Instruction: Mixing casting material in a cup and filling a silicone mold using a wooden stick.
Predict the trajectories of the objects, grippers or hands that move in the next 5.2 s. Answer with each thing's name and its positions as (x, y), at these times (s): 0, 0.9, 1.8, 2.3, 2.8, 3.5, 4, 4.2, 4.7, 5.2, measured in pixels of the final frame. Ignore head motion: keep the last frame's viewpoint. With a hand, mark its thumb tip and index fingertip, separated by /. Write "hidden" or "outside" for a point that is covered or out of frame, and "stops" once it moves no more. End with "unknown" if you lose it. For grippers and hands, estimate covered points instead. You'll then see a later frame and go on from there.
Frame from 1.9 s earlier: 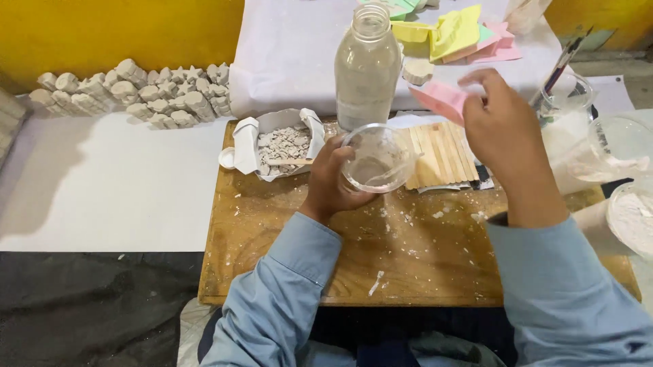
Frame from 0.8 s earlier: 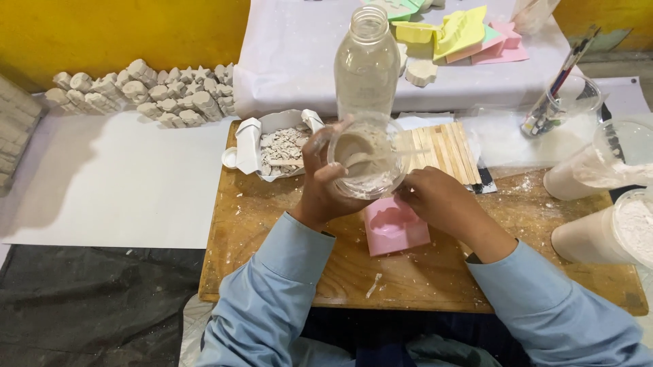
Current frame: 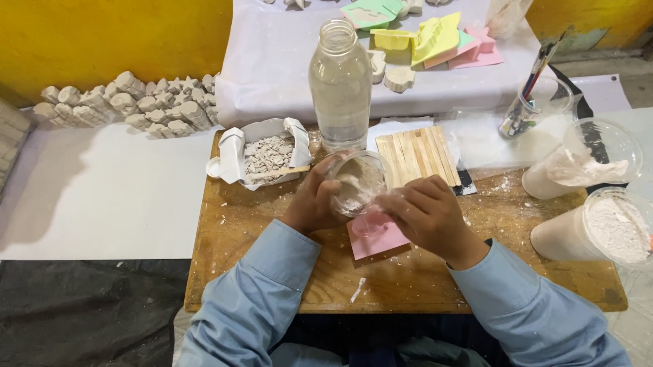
clear plastic mixing cup: (355, 182) (363, 176) (340, 166) (339, 167) (337, 165) (346, 171) (362, 189) (361, 190) (370, 188) (359, 167)
clear plastic spoon: (371, 197) (383, 183) (408, 196) (390, 222) (385, 221) (420, 202) (368, 194) (371, 191) (370, 195) (382, 173)
left hand: (371, 197)/(340, 188) (376, 197)/(357, 178) (365, 184)/(323, 157) (364, 185)/(322, 156) (364, 184)/(322, 157) (367, 195)/(330, 161) (378, 211)/(354, 184) (381, 215)/(359, 183) (385, 212)/(363, 183) (379, 181)/(348, 155)
right hand: (379, 207)/(373, 196) (407, 169)/(391, 172) (448, 153)/(433, 169) (416, 235)/(399, 227) (405, 240)/(388, 229) (488, 193)/(478, 200) (378, 207)/(370, 202) (391, 195)/(382, 194) (393, 200)/(375, 201) (435, 164)/(415, 163)

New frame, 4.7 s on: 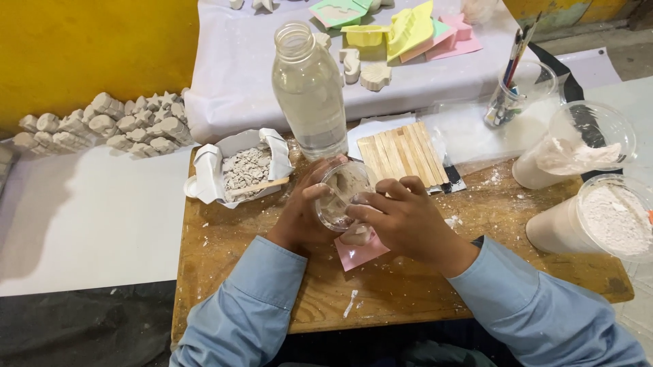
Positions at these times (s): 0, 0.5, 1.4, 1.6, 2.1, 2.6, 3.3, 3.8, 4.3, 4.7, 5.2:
clear plastic mixing cup: (343, 195) (331, 174) (312, 169) (307, 171) (282, 179) (281, 170) (287, 170) (297, 171) (341, 195) (340, 194) (347, 194)
clear plastic spoon: (344, 202) (356, 178) (370, 222) (364, 227) (362, 225) (357, 229) (357, 228) (376, 216) (338, 192) (344, 196) (344, 198)
left hand: (362, 218)/(333, 191) (354, 185)/(318, 163) (339, 183)/(284, 154) (340, 183)/(278, 157) (295, 209)/(242, 165) (294, 195)/(255, 147) (295, 185)/(254, 142) (333, 187)/(270, 155) (358, 219)/(337, 192) (356, 213)/(329, 191) (357, 215)/(343, 190)
right hand: (368, 205)/(349, 208) (409, 165)/(388, 165) (410, 225)/(393, 219) (396, 243)/(377, 235) (394, 250)/(371, 235) (372, 250)/(360, 242) (375, 231)/(362, 237) (430, 216)/(415, 215) (354, 199)/(337, 197) (365, 198)/(353, 201) (363, 204)/(348, 208)

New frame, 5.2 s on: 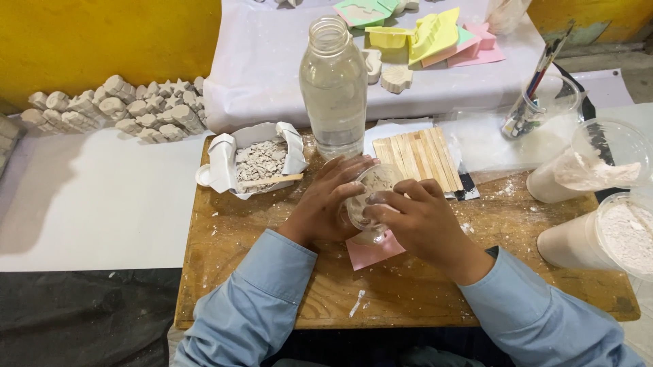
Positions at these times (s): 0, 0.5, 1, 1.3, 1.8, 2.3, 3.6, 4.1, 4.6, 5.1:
clear plastic mixing cup: (367, 195) (366, 195) (353, 177) (346, 175) (342, 169) (341, 170) (335, 163) stops
clear plastic spoon: (364, 199) (370, 193) (373, 186) (396, 183) (398, 236) (405, 235) (409, 226) (403, 227) (402, 226) (407, 223)
left hand: (375, 217)/(365, 191) (374, 225)/(366, 186) (373, 195)/(338, 170) (369, 196)/(328, 166) (360, 187)/(319, 157) (357, 186)/(319, 156) (354, 187)/(309, 156) stops
right hand: (383, 206)/(368, 209) (379, 198)/(373, 202) (426, 170)/(404, 182) (461, 151)/(446, 158) (447, 254)/(438, 253) (475, 263)/(453, 251) (458, 241)/(449, 224) (446, 249)/(437, 224) (448, 245)/(437, 220) (451, 239)/(442, 221)

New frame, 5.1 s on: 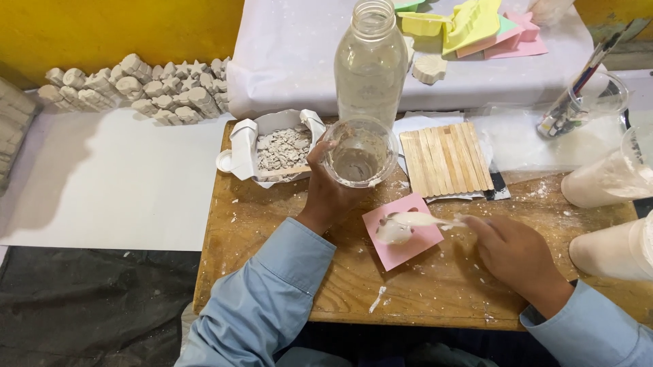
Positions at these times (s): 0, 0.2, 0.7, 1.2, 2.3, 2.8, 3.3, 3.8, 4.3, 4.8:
clear plastic mixing cup: (359, 155) (358, 155) (360, 155) (361, 162) (378, 184) (379, 185) (379, 187) (383, 190) (379, 182) (378, 188)
clear plastic spoon: (428, 220) (423, 223) (422, 221) (425, 219) (382, 183) (380, 194) (383, 197) (384, 198) (406, 175) (381, 196)
left hand: (380, 175)/(337, 146) (379, 175)/(335, 146) (378, 177)/(336, 147) (384, 176)/(338, 150) (396, 210)/(368, 187) (395, 212)/(369, 186) (396, 214)/(374, 187) (396, 214)/(377, 190) (391, 197)/(365, 178) (397, 205)/(370, 192)
right hand: (476, 240)/(467, 219) (472, 240)/(459, 219) (468, 239)/(459, 217) (477, 237)/(463, 220) (386, 195)/(389, 185) (403, 203)/(387, 205) (413, 197)/(393, 207) (390, 207)/(385, 207) (459, 160)/(437, 167) (388, 204)/(387, 195)

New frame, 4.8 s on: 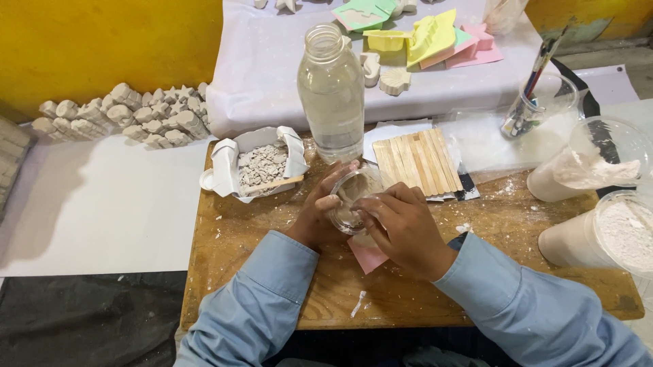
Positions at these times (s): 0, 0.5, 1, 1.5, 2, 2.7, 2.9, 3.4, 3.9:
clear plastic mixing cup: (353, 197) (352, 191) (355, 198) (359, 196) (342, 183) (331, 166) (333, 167) (340, 170) (340, 170)
clear plastic spoon: (351, 204) (376, 185) (362, 194) (365, 197) (374, 181) (412, 223) (413, 223) (405, 220) (396, 225)
left hand: (370, 212)/(341, 201) (362, 208)/(333, 187) (363, 217)/(345, 192) (367, 215)/(352, 186) (362, 205)/(330, 171) (353, 193)/(307, 154) (355, 193)/(298, 149) (341, 227)/(328, 213) (348, 222)/(351, 220)
right hand: (358, 212)/(356, 203) (430, 160)/(409, 167) (372, 200)/(368, 205) (385, 192)/(369, 201) (419, 154)/(405, 161) (463, 233)/(460, 222) (459, 232)/(456, 224) (444, 228)/(441, 220) (439, 229)/(433, 223)

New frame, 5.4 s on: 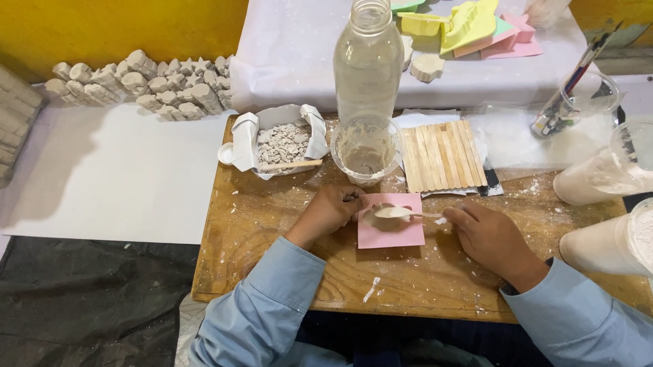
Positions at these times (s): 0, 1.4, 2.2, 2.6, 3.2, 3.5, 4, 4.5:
right hand: (456, 220)/(445, 214) (462, 227)/(450, 210) (452, 237)/(440, 213) (454, 234)/(439, 211) (456, 234)/(441, 210) (450, 237)/(437, 214) (462, 223)/(450, 207) (457, 229)/(442, 210)

